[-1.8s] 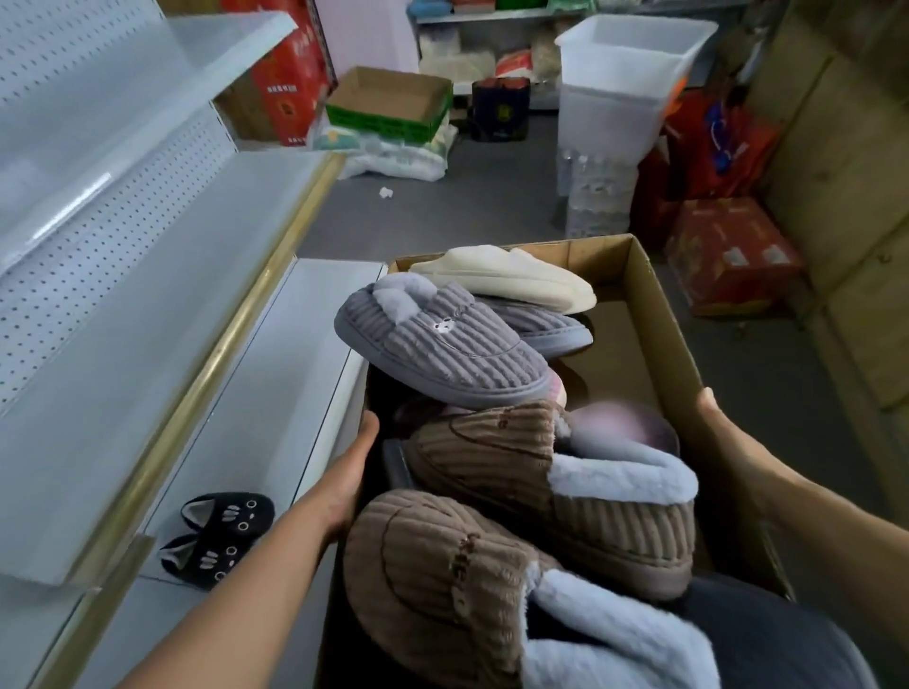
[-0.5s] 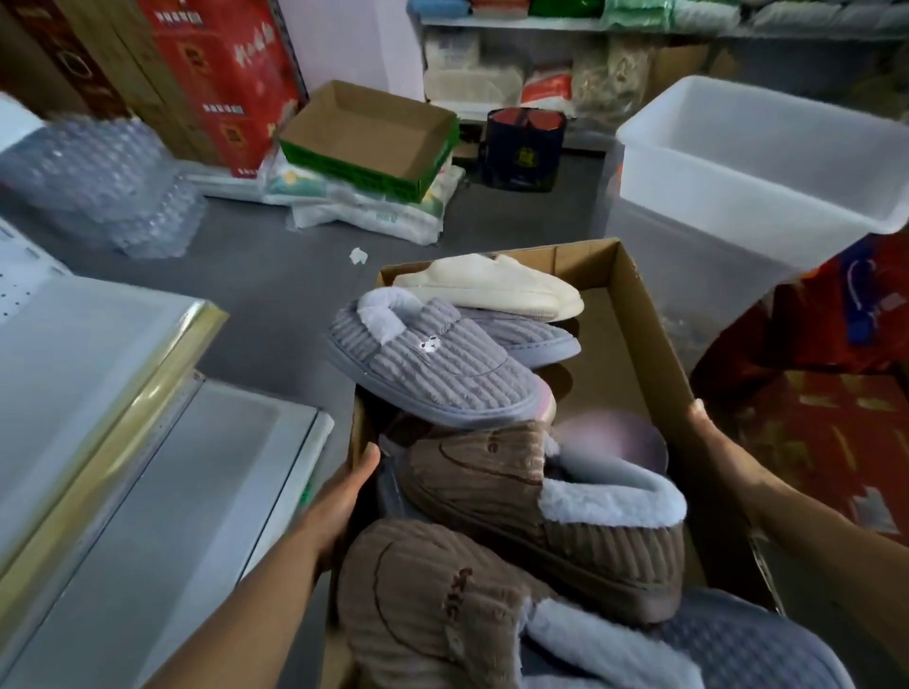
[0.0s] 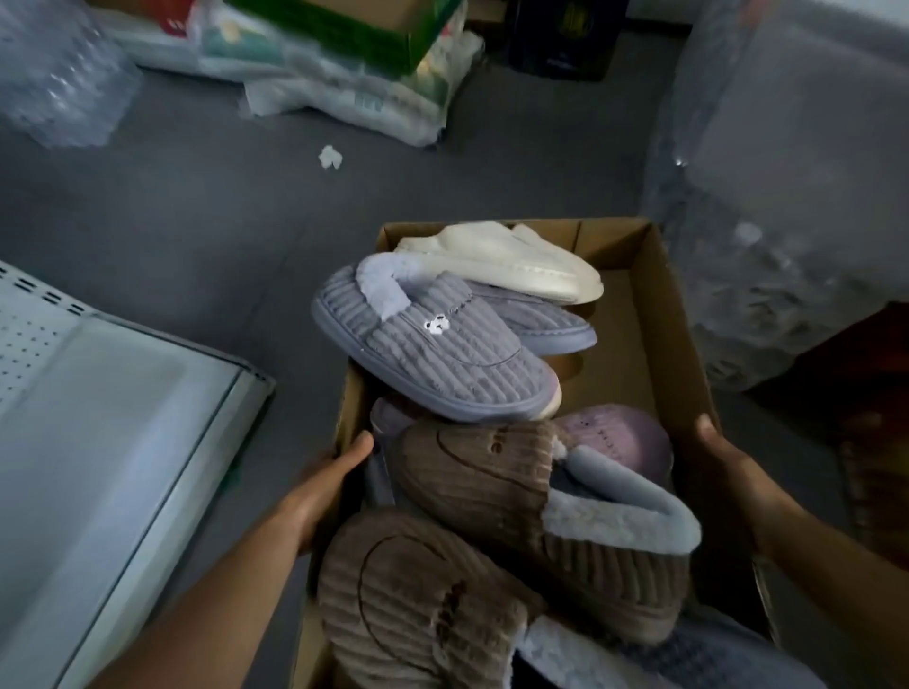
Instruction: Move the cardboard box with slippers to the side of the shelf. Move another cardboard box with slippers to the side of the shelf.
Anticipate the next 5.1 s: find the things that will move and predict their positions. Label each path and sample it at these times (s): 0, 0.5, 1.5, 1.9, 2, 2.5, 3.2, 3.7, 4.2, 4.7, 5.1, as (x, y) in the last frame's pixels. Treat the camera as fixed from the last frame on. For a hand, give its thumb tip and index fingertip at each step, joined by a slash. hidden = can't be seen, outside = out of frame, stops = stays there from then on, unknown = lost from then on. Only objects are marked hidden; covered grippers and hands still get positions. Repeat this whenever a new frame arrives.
shallow cardboard box of slippers: (525, 476) (468, 446) (459, 435) (459, 435) (459, 435) (459, 435) hidden hidden hidden hidden hidden
left hand: (375, 424)/(359, 440) (363, 438)/(361, 450) (351, 413)/(366, 416) (58, 537)/(165, 496) unknown
right hand: (700, 410)/(669, 423) (554, 401)/(552, 407) (571, 382)/(550, 416) (541, 354)/(499, 425) (549, 318)/(443, 499) unknown

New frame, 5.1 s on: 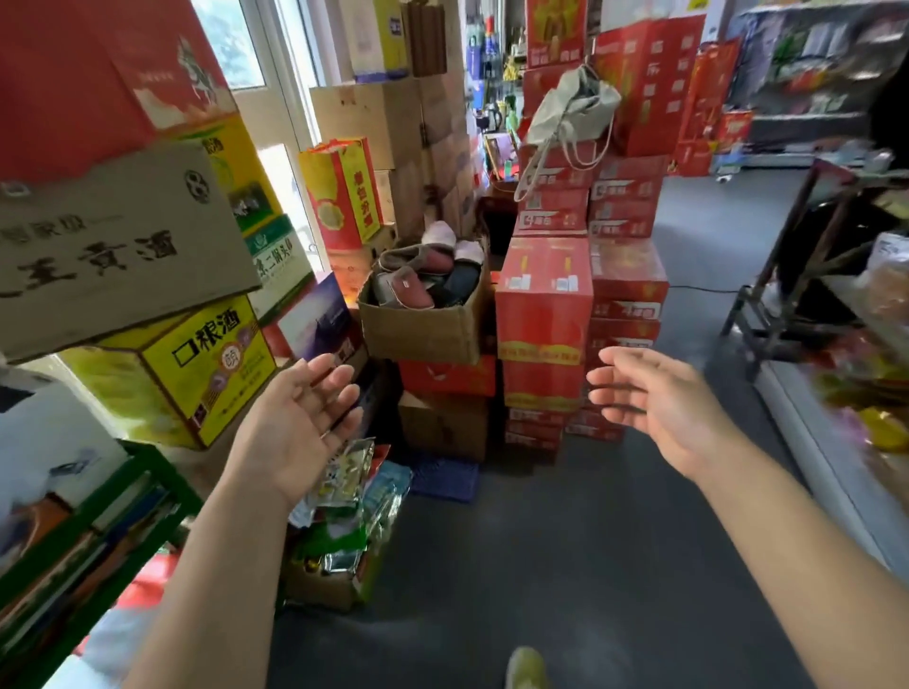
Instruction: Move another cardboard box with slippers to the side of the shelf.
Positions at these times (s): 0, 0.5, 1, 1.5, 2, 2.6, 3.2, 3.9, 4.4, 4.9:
red fur-lined slipper: (408, 288) (408, 288) (408, 288) (413, 305) (415, 318) (416, 325) (415, 317) (407, 313) (397, 305) (404, 317)
red fur-lined slipper: (419, 260) (419, 260) (419, 260) (415, 264) (419, 274) (421, 280) (419, 277) (411, 271) (395, 259) (391, 256)
pink ribbed slipper: (439, 236) (439, 236) (439, 236) (436, 235) (440, 242) (444, 247) (443, 245) (436, 241) (419, 223) (415, 206)
pink ribbed slipper: (469, 253) (469, 253) (469, 253) (468, 250) (474, 257) (483, 267) (477, 260) (469, 256) (458, 236) (466, 221)
left hand: (312, 365)/(336, 360) (339, 265)/(348, 266) (345, 253)/(351, 256) (368, 274)/(373, 278) (370, 276)/(371, 287) (358, 251)/(361, 267) (383, 264)/(379, 273) (369, 259)/(366, 274) (346, 247)/(345, 263) (326, 242)/(325, 265)
right hand: (615, 354)/(600, 356) (509, 241)/(499, 247) (474, 245)/(470, 248) (475, 275)/(480, 284) (479, 282)/(478, 290) (480, 274)/(479, 283) (481, 274)/(482, 285) (477, 270)/(474, 276) (472, 249)/(470, 259) (490, 237)/(489, 250)

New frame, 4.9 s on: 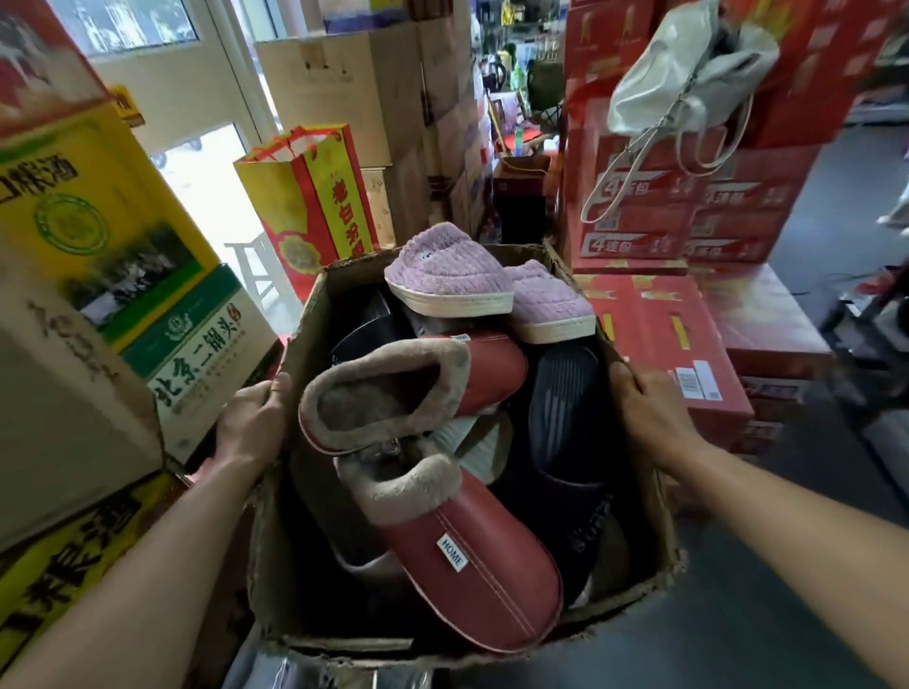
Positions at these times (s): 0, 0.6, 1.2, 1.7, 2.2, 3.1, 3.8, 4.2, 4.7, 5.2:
deep worn cardboard box of slippers: (462, 462) (604, 638) outside hidden hidden hidden hidden hidden hidden hidden
red fur-lined slipper: (454, 547) outside hidden hidden hidden hidden hidden hidden hidden hidden
red fur-lined slipper: (415, 391) (580, 547) hidden hidden hidden hidden hidden hidden hidden hidden
pink ribbed slipper: (449, 273) (713, 403) hidden hidden hidden hidden hidden hidden hidden hidden
pink ribbed slipper: (547, 303) (893, 526) hidden hidden hidden hidden hidden hidden hidden hidden
left hand: (284, 371)/(287, 414) (424, 421)/(413, 474) outside unknown
right hand: (618, 362)/(609, 378) outside unknown

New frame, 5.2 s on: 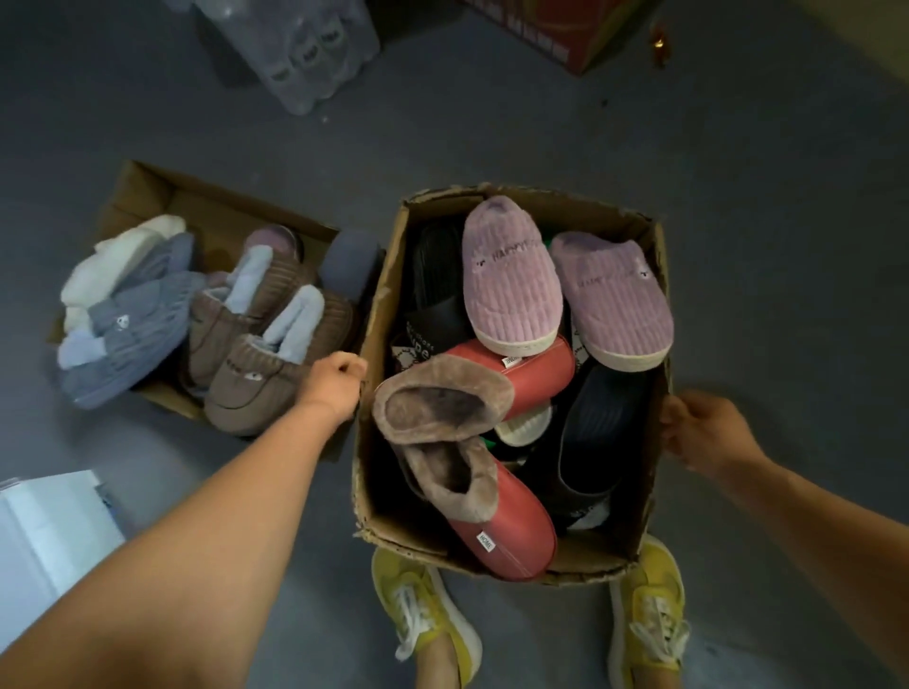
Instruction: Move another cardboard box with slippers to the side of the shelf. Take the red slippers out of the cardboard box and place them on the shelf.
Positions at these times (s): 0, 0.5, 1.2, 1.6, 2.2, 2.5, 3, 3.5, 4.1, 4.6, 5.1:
deep worn cardboard box of slippers: (514, 386) (522, 362) stops
red fur-lined slipper: (483, 509) (483, 516) (482, 511) (466, 516) (261, 615) outside outside outside outside outside outside
red fur-lined slipper: (473, 389) (471, 392) (465, 394) (466, 402) (308, 468) (145, 533) outside outside outside outside outside
left hand: (358, 362)/(366, 369) (380, 475)/(368, 460) (505, 499)/(426, 474) (454, 493)/(445, 491) (195, 661)/(250, 576) outside/(87, 678) outside outside outside outside outside
right hand: (667, 401)/(660, 429) (627, 393)/(625, 418) (535, 344)/(547, 340) (518, 379)/(543, 398) (364, 497)/(384, 480) (153, 558)/(205, 540) outside outside outside outside outside

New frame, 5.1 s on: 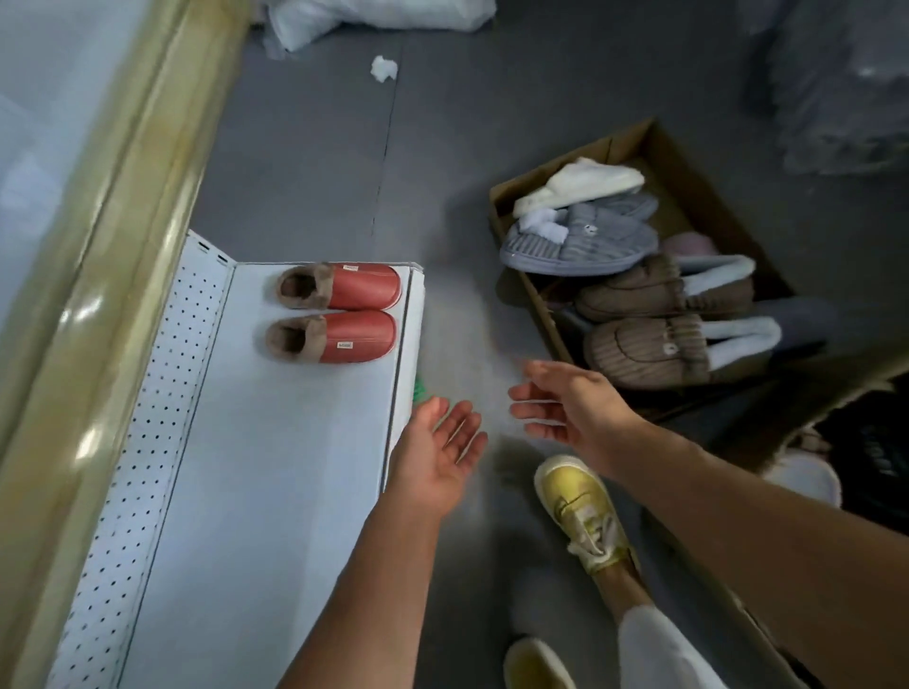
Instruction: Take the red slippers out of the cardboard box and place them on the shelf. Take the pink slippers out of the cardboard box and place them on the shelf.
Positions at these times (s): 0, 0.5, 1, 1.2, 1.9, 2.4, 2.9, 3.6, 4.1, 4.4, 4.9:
pink ribbed slipper: outside outside outside outside outside outside outside outside outside outside (787, 564)
left hand: (441, 399)/(459, 401) (707, 502)/(723, 505) outside outside outside outside outside outside outside/(896, 587) outside (812, 581)/(706, 522)
right hand: (533, 367)/(520, 369) (842, 534)/(824, 525) outside outside outside outside outside outside outside outside outside/(906, 649)

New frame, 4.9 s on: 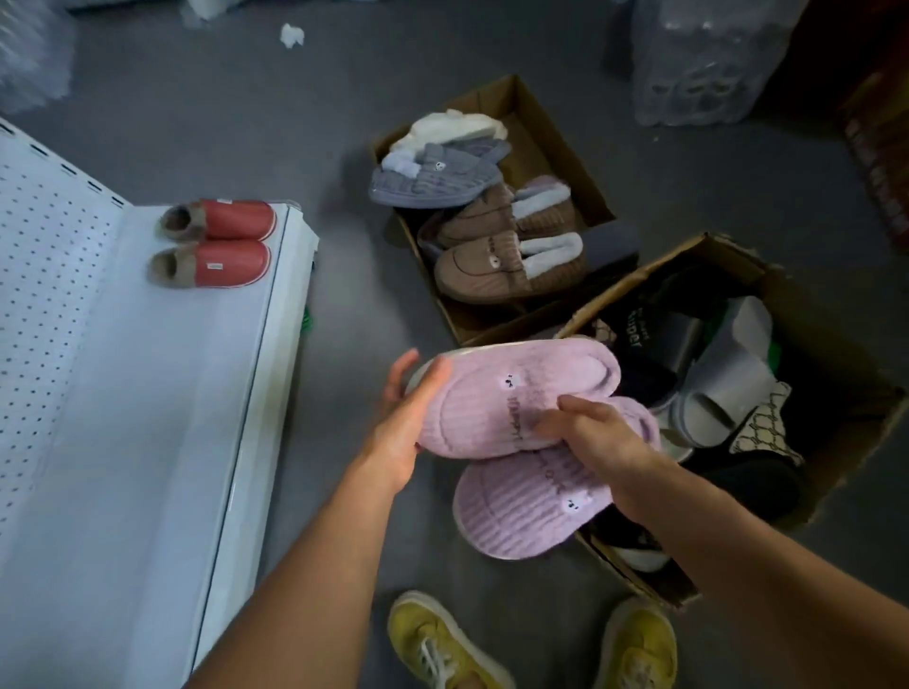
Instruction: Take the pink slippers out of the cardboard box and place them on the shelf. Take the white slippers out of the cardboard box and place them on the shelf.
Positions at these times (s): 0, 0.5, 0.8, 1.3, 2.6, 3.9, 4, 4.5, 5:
pink ribbed slipper: (514, 395) (340, 444) (266, 450) (183, 453) (173, 449) stops
pink ribbed slipper: (551, 490) (422, 448) (329, 404) (209, 385) stops
white rubber slide slipper: (726, 372) (726, 372) (726, 372) (726, 372) (726, 372) (726, 372) (726, 372) (746, 362) (667, 371)
left hand: (459, 363)/(431, 352) (287, 466)/(302, 458) (210, 478)/(232, 473) (156, 467)/(163, 465) (177, 431)/(185, 425) (592, 437)/(597, 430) (611, 433)/(615, 426) (657, 414)/(665, 405) (712, 436)/(655, 403)
right hand: (522, 419)/(531, 414) (341, 434)/(320, 403) (256, 397)/(253, 386) (161, 383)/(140, 395) (219, 382)/(195, 385) (691, 461)/(672, 449) (726, 439)/(711, 423) (748, 371)/(749, 373) (722, 353)/(708, 365)

